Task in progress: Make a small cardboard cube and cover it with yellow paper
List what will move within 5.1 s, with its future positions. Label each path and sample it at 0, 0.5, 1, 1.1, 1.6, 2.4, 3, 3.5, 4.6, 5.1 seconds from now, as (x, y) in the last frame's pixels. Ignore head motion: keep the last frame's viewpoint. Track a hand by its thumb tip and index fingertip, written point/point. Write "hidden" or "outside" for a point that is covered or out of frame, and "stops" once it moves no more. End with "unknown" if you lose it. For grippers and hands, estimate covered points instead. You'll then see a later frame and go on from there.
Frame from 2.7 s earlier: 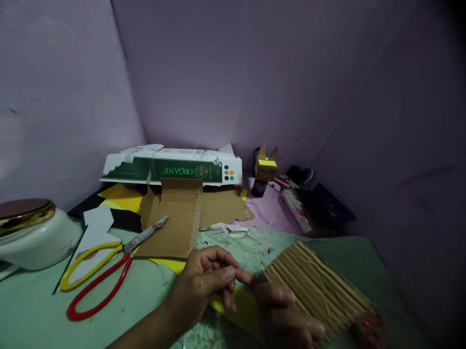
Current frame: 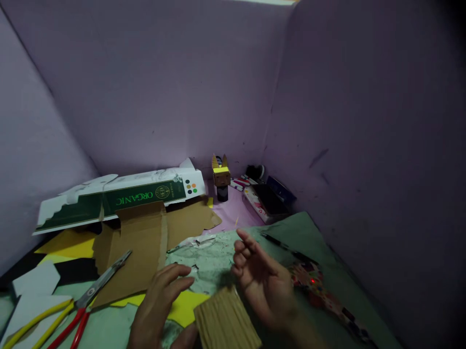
small cardboard cube: (226, 322) (220, 314) (216, 307) (210, 297) (202, 279) stops

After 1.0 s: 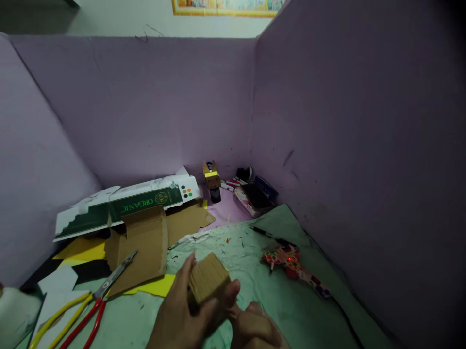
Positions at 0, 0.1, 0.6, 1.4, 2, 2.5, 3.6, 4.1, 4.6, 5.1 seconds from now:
small cardboard cube: (210, 284) (205, 276) (198, 263) stops
left hand: (205, 290)/(191, 253) (194, 270)/(179, 243) (193, 282)/(203, 277) (192, 280)/(198, 288) (191, 279)/(200, 283) (191, 278)/(199, 282) (187, 276)/(193, 291) (185, 271)/(190, 278) (176, 275)/(168, 252) (153, 261)/(158, 264)
right hand: (240, 304)/(221, 285) (236, 304)/(218, 285) (224, 321)/(213, 290) (227, 319)/(212, 290) (226, 303)/(191, 294) unknown

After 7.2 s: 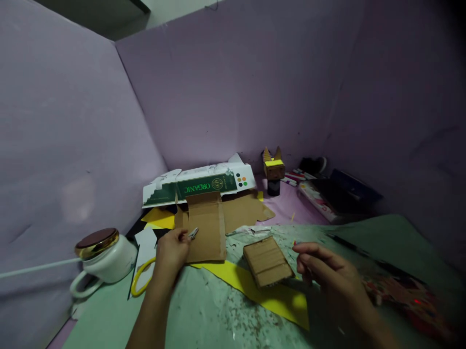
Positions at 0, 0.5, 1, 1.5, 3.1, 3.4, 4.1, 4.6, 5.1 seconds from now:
scissors with red and yellow handles: (149, 269) (156, 268) (155, 267) (154, 266) (173, 260) stops
small cardboard cube: (268, 264) (268, 264) (268, 264) (268, 264) (269, 264) (272, 269) (271, 288) (270, 290) (262, 267)
left hand: (185, 237)/(187, 232) (189, 238)/(190, 242) (186, 237)/(188, 243) (189, 239)/(190, 240) (213, 308)/(218, 251) (265, 305)/(256, 241) (265, 308)/(266, 266) (264, 312)/(267, 272) (246, 265)/(250, 245)
right hand: (295, 253)/(294, 251) (292, 253)/(291, 252) (291, 253)/(290, 253) (290, 253)/(289, 253) (277, 303)/(267, 229) (274, 298)/(273, 245) (286, 335)/(270, 267) (281, 327)/(273, 273) (280, 295)/(270, 231)

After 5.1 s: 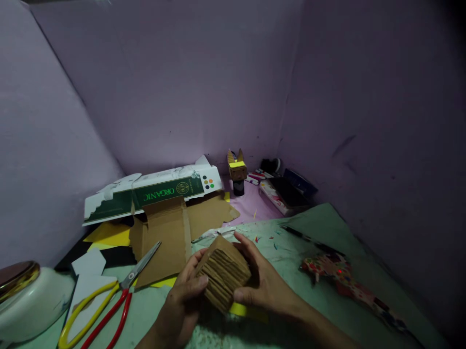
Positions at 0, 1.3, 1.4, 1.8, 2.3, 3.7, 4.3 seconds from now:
small cardboard cube: (222, 274) (228, 290) (227, 290) (227, 293) (231, 294) (227, 276) (163, 244)
long yellow paper strip: (240, 309) (240, 309) (240, 309) (240, 309) (240, 309) (240, 309) (216, 295)
left hand: (206, 276)/(214, 252) (238, 303)/(229, 257) (238, 303)/(230, 260) (234, 307)/(229, 259) (234, 314)/(222, 256) (228, 305)/(209, 250) (143, 241)/(147, 225)
right hand: (237, 302)/(233, 233) (230, 287)/(221, 262) (233, 279)/(223, 267) (236, 277)/(225, 272) (250, 265)/(229, 259) (230, 315)/(225, 252) (245, 336)/(239, 292)

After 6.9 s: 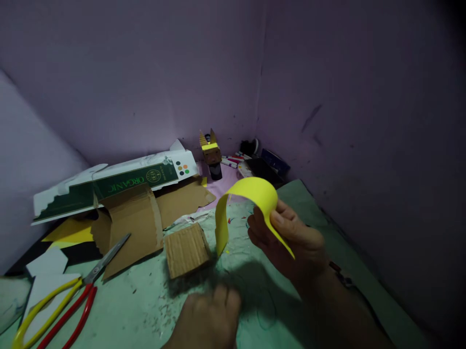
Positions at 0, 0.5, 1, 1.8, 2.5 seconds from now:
small cardboard cube: (188, 254) (188, 254) (188, 254) (189, 258) (194, 239)
long yellow paper strip: (251, 191) (150, 229) (71, 258) (116, 266) (136, 269)
left hand: (217, 321)/(230, 315) (106, 339)/(128, 320) (79, 237)/(79, 231) (121, 243)/(118, 243) (135, 248)/(143, 242)

